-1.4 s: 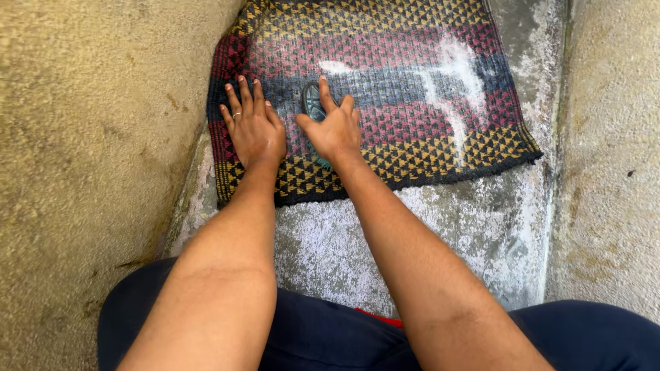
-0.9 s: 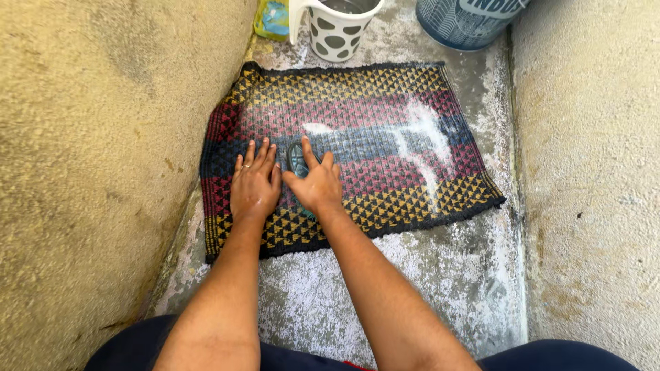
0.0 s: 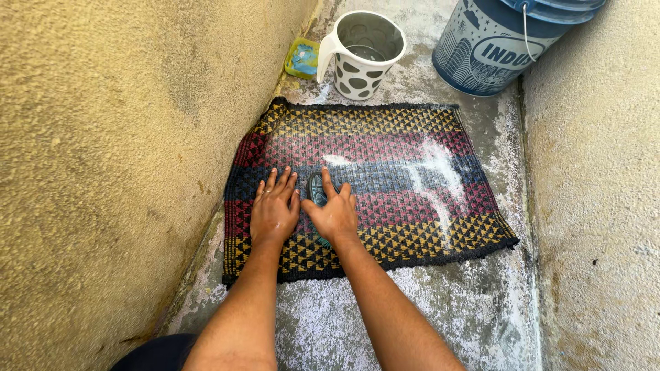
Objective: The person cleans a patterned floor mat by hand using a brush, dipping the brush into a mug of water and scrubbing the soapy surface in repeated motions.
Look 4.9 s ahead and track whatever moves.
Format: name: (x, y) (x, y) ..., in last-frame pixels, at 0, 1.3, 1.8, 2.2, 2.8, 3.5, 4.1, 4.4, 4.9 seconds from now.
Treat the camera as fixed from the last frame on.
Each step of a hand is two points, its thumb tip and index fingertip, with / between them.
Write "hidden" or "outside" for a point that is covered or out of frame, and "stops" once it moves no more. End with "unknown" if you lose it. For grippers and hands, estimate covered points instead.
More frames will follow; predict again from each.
green-bristled scrub brush: (320, 208) (359, 215) (445, 216) (343, 210) (417, 200) (444, 216) (350, 204) (434, 211) (360, 227)
right hand: (304, 204)/(326, 168) (346, 216)/(363, 179) (430, 206)/(458, 181) (330, 209)/(345, 172) (404, 195)/(429, 168) (427, 206)/(450, 197) (340, 211)/(360, 188) (421, 197)/(449, 188) (348, 233)/(371, 209)

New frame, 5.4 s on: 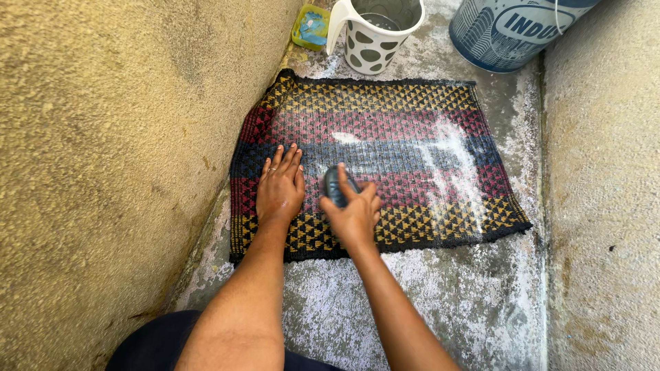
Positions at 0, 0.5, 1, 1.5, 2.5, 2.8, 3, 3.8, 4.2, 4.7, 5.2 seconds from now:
green-bristled scrub brush: (338, 196) (414, 187) (381, 173) (316, 142) (382, 141) (321, 138) (386, 147) (394, 124) (335, 139) (437, 161) (383, 175)
right hand: (328, 204)/(346, 172) (403, 166)/(429, 170) (372, 162)/(386, 144) (296, 144)/(307, 116) (374, 118)/(392, 98) (305, 130)/(317, 100) (375, 129)/(391, 104) (380, 106)/(397, 84) (322, 125)/(333, 96) (427, 142)/(445, 119) (375, 163)/(387, 136)

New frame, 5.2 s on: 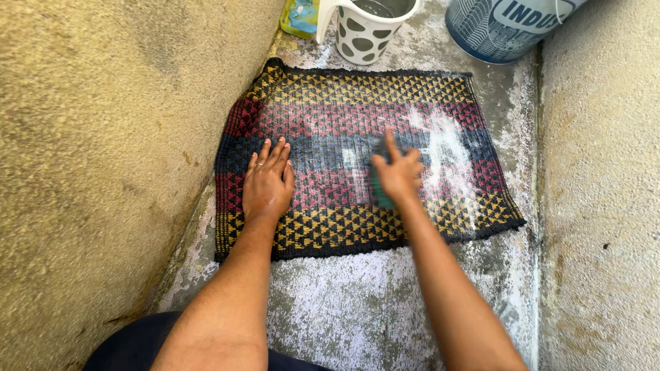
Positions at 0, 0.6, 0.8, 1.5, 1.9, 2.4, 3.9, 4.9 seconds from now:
green-bristled scrub brush: (383, 173) (346, 159) (349, 166) (348, 159) (352, 158) (345, 161) (352, 185) (336, 146)
left hand: (286, 164)/(287, 147) (289, 164)/(289, 146) (291, 166)/(290, 146) (300, 134)/(290, 108) (299, 133)/(290, 109) (292, 160)/(278, 135) (309, 191)/(281, 159) (306, 159)/(291, 130)
right hand: (374, 161)/(388, 134) (329, 164)/(337, 130) (332, 163)/(342, 130) (334, 161)/(345, 127) (338, 159)/(344, 125) (328, 158)/(334, 124) (337, 186)/(344, 148) (321, 143)/(330, 109)

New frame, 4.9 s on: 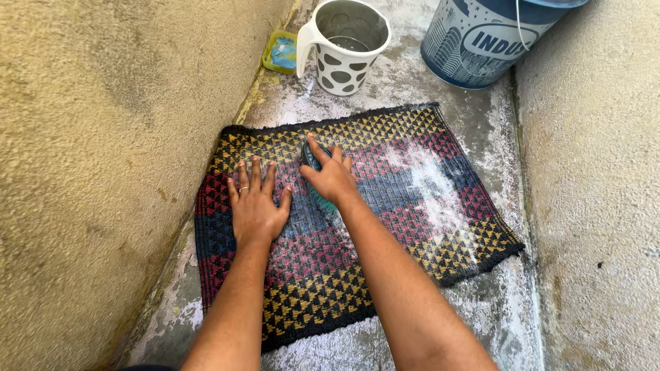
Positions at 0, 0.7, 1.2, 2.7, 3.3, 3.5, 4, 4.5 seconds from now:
green-bristled scrub brush: (318, 174) (321, 187) (328, 197) (323, 166) (417, 168) (321, 151) (419, 153) (314, 161)
left hand: (287, 190)/(271, 162) (275, 181)/(269, 155) (276, 182)/(272, 157) (272, 184)/(269, 158) stops
right hand: (301, 173)/(309, 137) (304, 186)/(311, 152) (308, 188)/(320, 150) (306, 154)/(322, 120) (403, 151)/(425, 124) (301, 140)/(318, 111) (407, 136)/(428, 115) (294, 150)/(306, 120)

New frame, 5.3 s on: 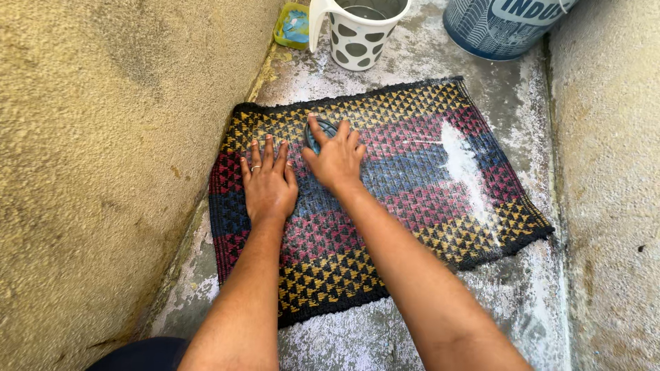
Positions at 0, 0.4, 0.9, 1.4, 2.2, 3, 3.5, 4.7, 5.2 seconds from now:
green-bristled scrub brush: (321, 145) (338, 155) (338, 151) (339, 151) (341, 150) (380, 156) (325, 174) (440, 167) (332, 173)
right hand: (305, 152)/(310, 117) (319, 153)/(332, 117) (322, 149)/(334, 112) (323, 149)/(334, 112) (325, 150)/(336, 112) (366, 149)/(383, 119) (312, 180)/(324, 142) (423, 152)/(445, 127) (317, 177)/(326, 143)

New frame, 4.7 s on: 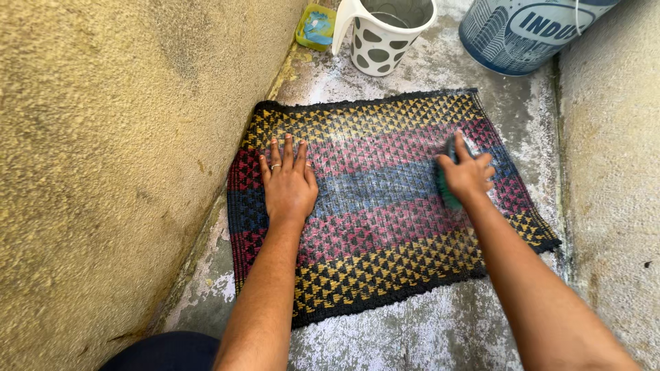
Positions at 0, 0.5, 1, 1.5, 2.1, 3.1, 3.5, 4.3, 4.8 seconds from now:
green-bristled scrub brush: (452, 173) (346, 176) (382, 202) (452, 193) (365, 139) (372, 141) stops
right hand: (436, 158)/(458, 134) (331, 180)/(341, 146) (375, 209)/(386, 167) (434, 191)/(443, 155) (347, 155)/(360, 111) (353, 157)/(368, 115) stops

